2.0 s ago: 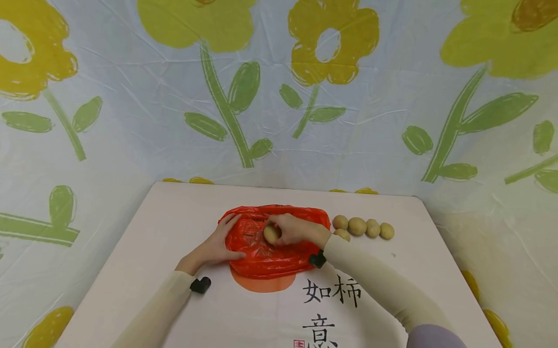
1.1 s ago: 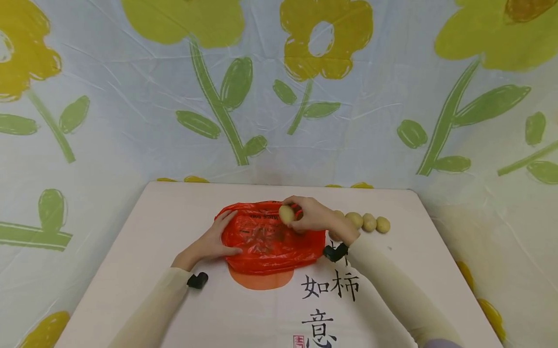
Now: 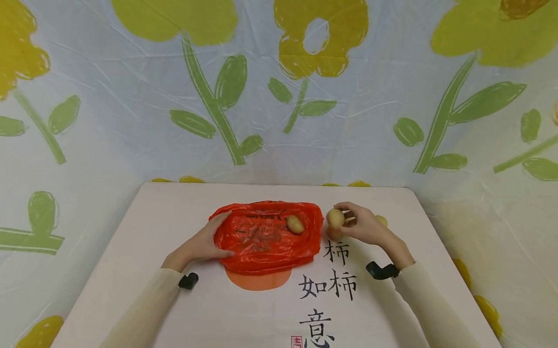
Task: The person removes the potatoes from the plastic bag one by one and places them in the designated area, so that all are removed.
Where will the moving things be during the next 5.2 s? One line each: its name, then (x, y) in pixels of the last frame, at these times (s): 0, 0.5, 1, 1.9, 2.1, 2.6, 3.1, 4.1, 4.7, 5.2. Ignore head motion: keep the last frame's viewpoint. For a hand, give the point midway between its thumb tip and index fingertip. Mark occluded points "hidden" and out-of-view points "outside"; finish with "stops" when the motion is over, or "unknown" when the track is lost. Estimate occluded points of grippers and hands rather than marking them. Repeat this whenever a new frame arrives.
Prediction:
small yellow potato: (336, 218) (350, 229) (352, 236) (352, 240) stops
right hand: (337, 221) (351, 231) (354, 237) (355, 238) (355, 237) (354, 236) (355, 242) (351, 224) (313, 207) (286, 209)

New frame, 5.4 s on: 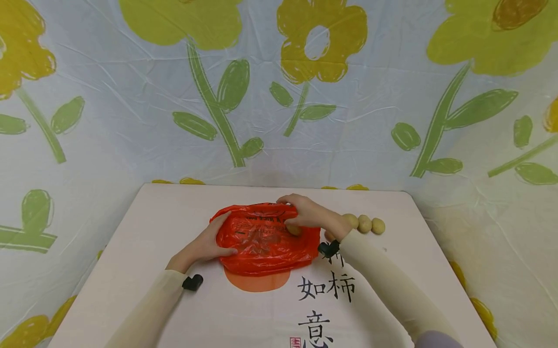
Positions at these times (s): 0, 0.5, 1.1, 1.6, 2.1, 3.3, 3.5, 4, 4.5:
small yellow potato: (294, 229) (294, 230) (291, 226) (284, 225) (267, 222) (264, 225) stops
right hand: (282, 213) (279, 219) (284, 222) (280, 223) (262, 222) (259, 227) stops

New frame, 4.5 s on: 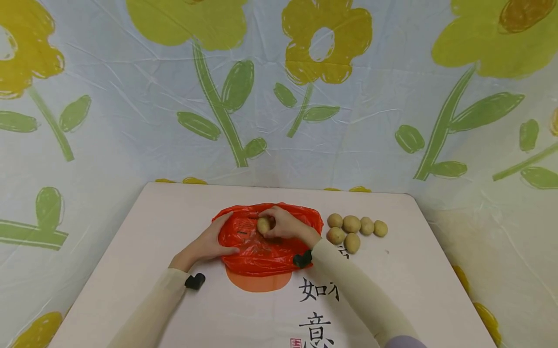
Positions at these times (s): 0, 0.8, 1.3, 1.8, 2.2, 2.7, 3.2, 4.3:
small yellow potato: (263, 225) (268, 220) (281, 220) (309, 227) (338, 227) (360, 236) (371, 240) (369, 244)
right hand: (261, 227) (267, 221) (280, 222) (309, 228) (337, 230) (361, 236) (372, 240) (372, 245)

